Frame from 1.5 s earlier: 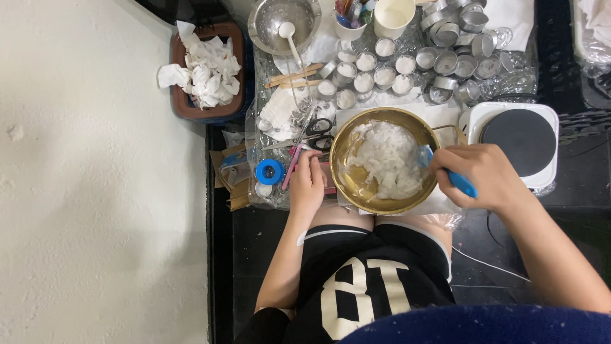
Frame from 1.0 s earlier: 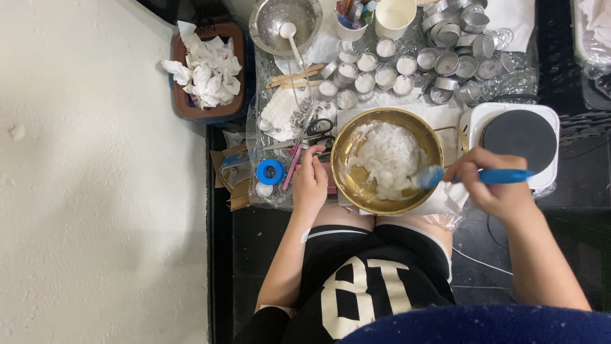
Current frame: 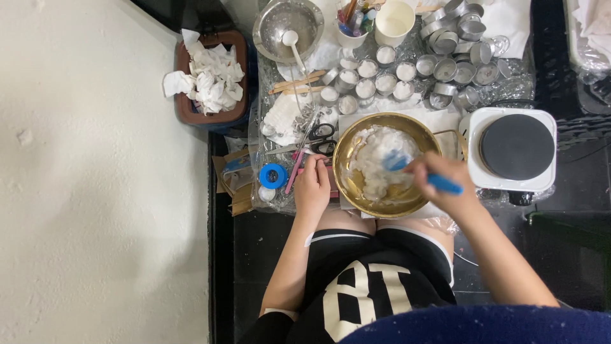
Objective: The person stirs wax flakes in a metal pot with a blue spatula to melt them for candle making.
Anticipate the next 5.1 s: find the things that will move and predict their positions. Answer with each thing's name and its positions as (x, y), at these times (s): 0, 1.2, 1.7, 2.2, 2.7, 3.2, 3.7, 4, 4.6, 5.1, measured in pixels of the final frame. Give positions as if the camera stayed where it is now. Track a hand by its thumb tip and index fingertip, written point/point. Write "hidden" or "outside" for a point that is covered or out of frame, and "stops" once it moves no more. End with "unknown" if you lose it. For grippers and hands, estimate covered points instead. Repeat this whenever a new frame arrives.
blue spatula: (423, 174) (451, 167) (448, 166) (438, 154) (428, 160) (429, 185) (455, 190) (430, 193) (412, 200) (397, 199)
right hand: (417, 167)/(418, 174) (446, 151)/(443, 164) (444, 147)/(437, 163) (434, 135)/(430, 153) (422, 151)/(423, 162) (416, 177)/(413, 182) (445, 176)/(435, 179) (412, 188)/(411, 189) (402, 193)/(403, 197) (383, 197)/(384, 196)

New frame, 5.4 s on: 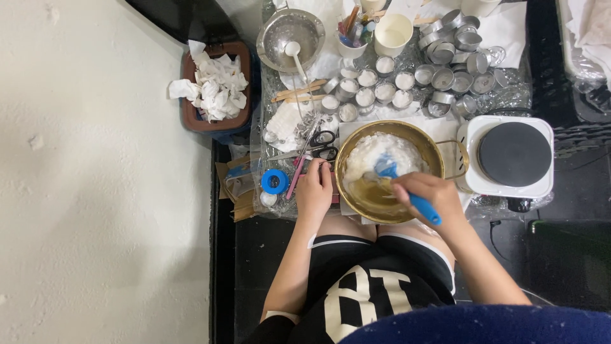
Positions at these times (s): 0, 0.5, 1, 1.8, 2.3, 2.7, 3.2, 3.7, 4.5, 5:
blue spatula: (409, 192) (466, 185) (469, 186) (440, 164) (432, 157) (458, 177) (447, 175) (427, 209) (441, 197) (400, 176)
right hand: (394, 187)/(395, 186) (459, 169)/(441, 187) (462, 166)/(445, 184) (429, 152)/(427, 156) (421, 153)/(425, 152) (439, 181)/(440, 174) (432, 182)/(432, 174) (410, 208)/(425, 212) (415, 203)/(416, 198) (396, 177)/(397, 172)

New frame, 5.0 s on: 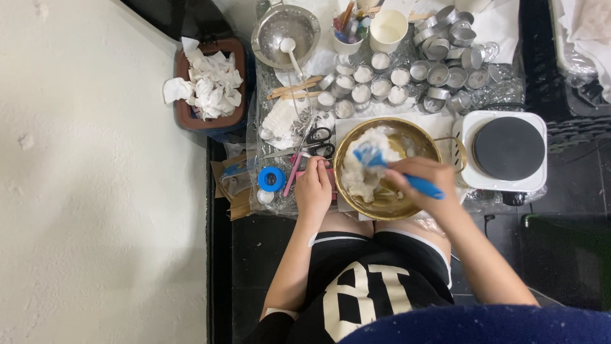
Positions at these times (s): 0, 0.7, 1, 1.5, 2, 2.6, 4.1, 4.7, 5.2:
blue spatula: (399, 174) (424, 183) (462, 170) (462, 195) (450, 155) (436, 156) (442, 192) (402, 206) (423, 199)
right hand: (394, 174)/(395, 169) (419, 171)/(422, 176) (450, 166)/(454, 155) (445, 200)/(446, 190) (442, 162)/(446, 159) (430, 173)/(423, 161) (444, 188)/(440, 188) (399, 202)/(398, 207) (414, 203)/(419, 197)

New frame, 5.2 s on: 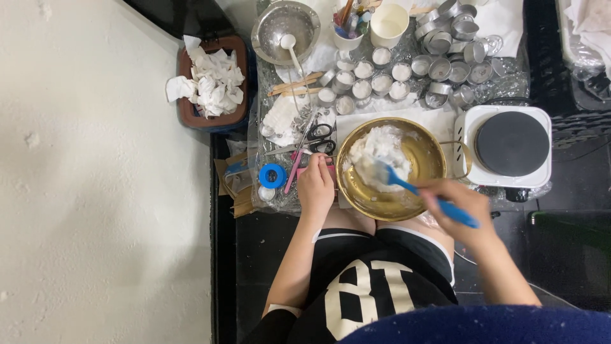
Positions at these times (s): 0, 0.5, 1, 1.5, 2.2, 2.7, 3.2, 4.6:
blue spatula: (426, 197) (472, 179) (441, 202) (459, 184) (442, 193) (458, 217) (424, 220) (468, 199)
right hand: (417, 200)/(422, 195) (467, 185)/(474, 176) (437, 212)/(439, 206) (471, 176)/(462, 176) (427, 193)/(421, 197) (459, 205)/(450, 213) (422, 217)/(419, 216) (465, 186)/(455, 194)

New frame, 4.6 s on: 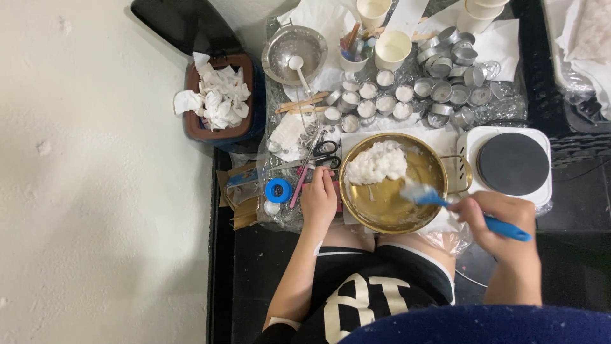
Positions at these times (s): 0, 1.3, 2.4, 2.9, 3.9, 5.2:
blue spatula: (465, 212) (440, 224) (427, 209) (403, 201) (439, 190) (430, 229)
right hand: (461, 199)/(452, 207) (438, 230)/(441, 217) (431, 200)/(416, 206) (402, 203)/(400, 201) (422, 181)/(417, 192) (421, 220)/(422, 228)

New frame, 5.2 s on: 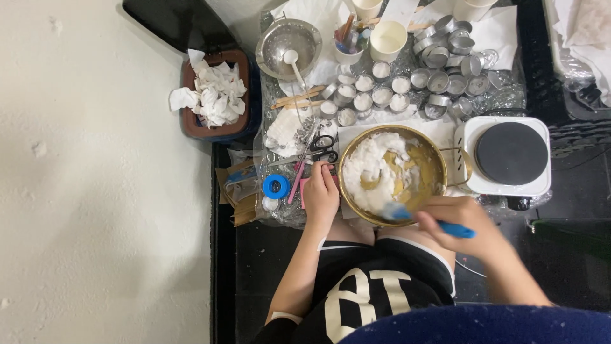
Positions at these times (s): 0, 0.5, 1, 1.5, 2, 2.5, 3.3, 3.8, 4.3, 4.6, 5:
blue spatula: (430, 221) (412, 215) (392, 202) (411, 201) (424, 191) (441, 180) (439, 184) (435, 201) (414, 206) (407, 178) (419, 181)
right hand: (421, 212)/(421, 220) (405, 211)/(406, 216) (385, 203)/(386, 202) (403, 198)/(402, 198) (415, 188)/(413, 188) (432, 170)/(429, 176) (436, 188)/(445, 172) (433, 214)/(432, 204) (410, 209)/(418, 211) (409, 170)/(408, 177) (425, 173)/(419, 180)

